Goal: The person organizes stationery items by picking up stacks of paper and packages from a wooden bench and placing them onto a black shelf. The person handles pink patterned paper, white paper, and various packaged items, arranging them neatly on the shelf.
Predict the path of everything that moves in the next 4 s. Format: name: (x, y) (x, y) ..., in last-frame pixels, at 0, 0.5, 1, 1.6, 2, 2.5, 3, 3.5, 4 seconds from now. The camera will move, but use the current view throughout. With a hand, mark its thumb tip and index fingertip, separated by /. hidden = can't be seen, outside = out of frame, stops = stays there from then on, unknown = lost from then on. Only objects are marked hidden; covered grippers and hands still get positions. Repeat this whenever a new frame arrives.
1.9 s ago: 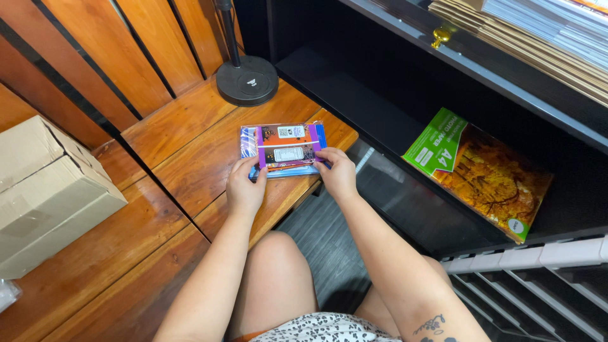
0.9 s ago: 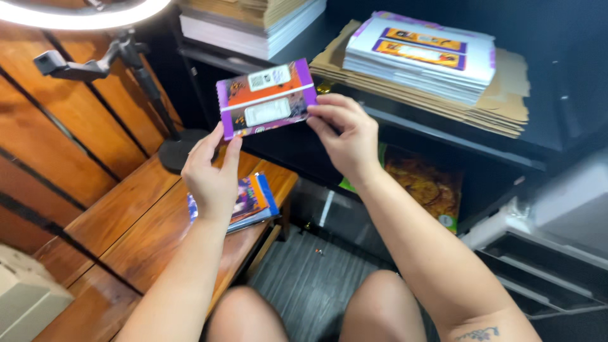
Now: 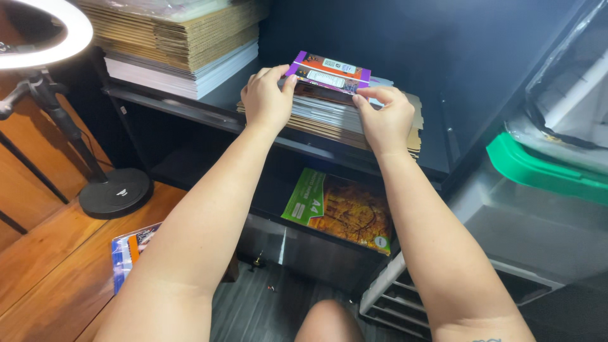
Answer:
purple-edged packet with white labels: (329, 73) (329, 85) (329, 90) (332, 91) (332, 91) (331, 91) (331, 91) hidden hidden
left hand: (295, 76)/(289, 70) (296, 88)/(290, 83) (298, 93)/(292, 83) (307, 117)/(306, 97) (306, 117)/(307, 97) (305, 123)/(304, 98) (174, 233)/(174, 225) (126, 282)/(123, 279) (139, 279)/(127, 271)
right hand: (356, 98)/(359, 90) (356, 105)/(356, 98) (355, 108)/(356, 104) (357, 110)/(355, 106) (357, 111)/(356, 106) (357, 110)/(356, 106) (345, 111)/(347, 106) (212, 207)/(208, 202) (200, 254)/(195, 235)

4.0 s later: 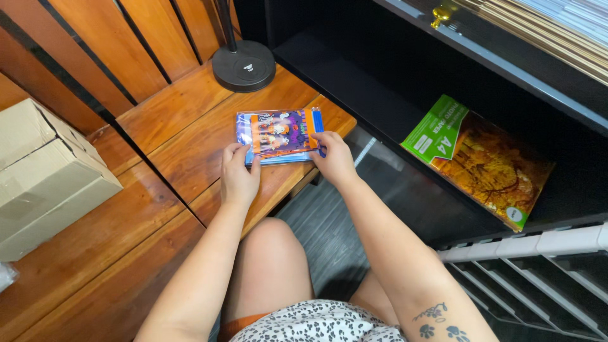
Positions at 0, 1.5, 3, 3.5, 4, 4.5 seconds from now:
purple Halloween packet with orange edges: (283, 132) (280, 133) (281, 133) (280, 131) (277, 129) (325, 48)
left hand: (257, 158)/(249, 147) (264, 159)/(257, 150) (258, 158)/(256, 151) (255, 157)/(253, 152) (253, 153)/(250, 148) (281, 92)/(274, 82)
right hand: (312, 154)/(312, 134) (311, 147)/(312, 144) (310, 148)/(312, 146) (308, 146)/(309, 144) (305, 140)/(305, 139) (368, 73)/(371, 69)

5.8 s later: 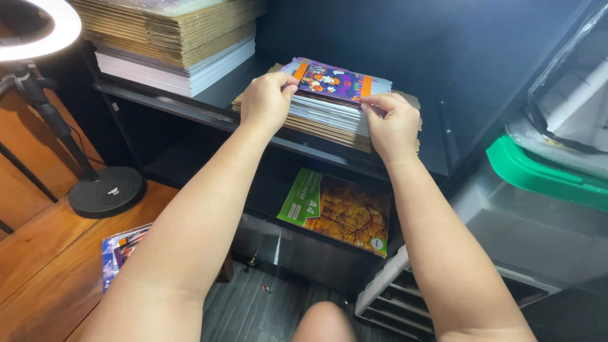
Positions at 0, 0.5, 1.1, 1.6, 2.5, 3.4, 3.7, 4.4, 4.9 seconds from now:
left hand: (294, 87)/(298, 84) (292, 93)/(297, 92) (290, 102)/(298, 94) (287, 112)/(297, 92) (156, 240)/(154, 229) (138, 282)/(128, 270) stops
right hand: (367, 103)/(362, 95) (364, 107)/(360, 102) (364, 110)/(359, 107) (362, 112)/(359, 106) (270, 163)/(266, 159) (194, 257)/(188, 241) stops

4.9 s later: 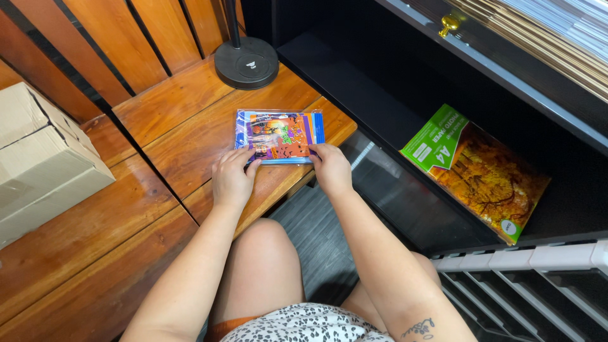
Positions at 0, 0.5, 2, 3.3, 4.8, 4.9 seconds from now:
orange Halloween packet with purple edges: (279, 137) (279, 137) (277, 136) outside outside outside
left hand: (259, 161)/(254, 151) (259, 162)/(255, 152) (257, 161)/(255, 150) outside outside outside
right hand: (311, 156)/(310, 146) (311, 157)/(311, 145) (308, 152)/(308, 147) (576, 0)/outside outside outside

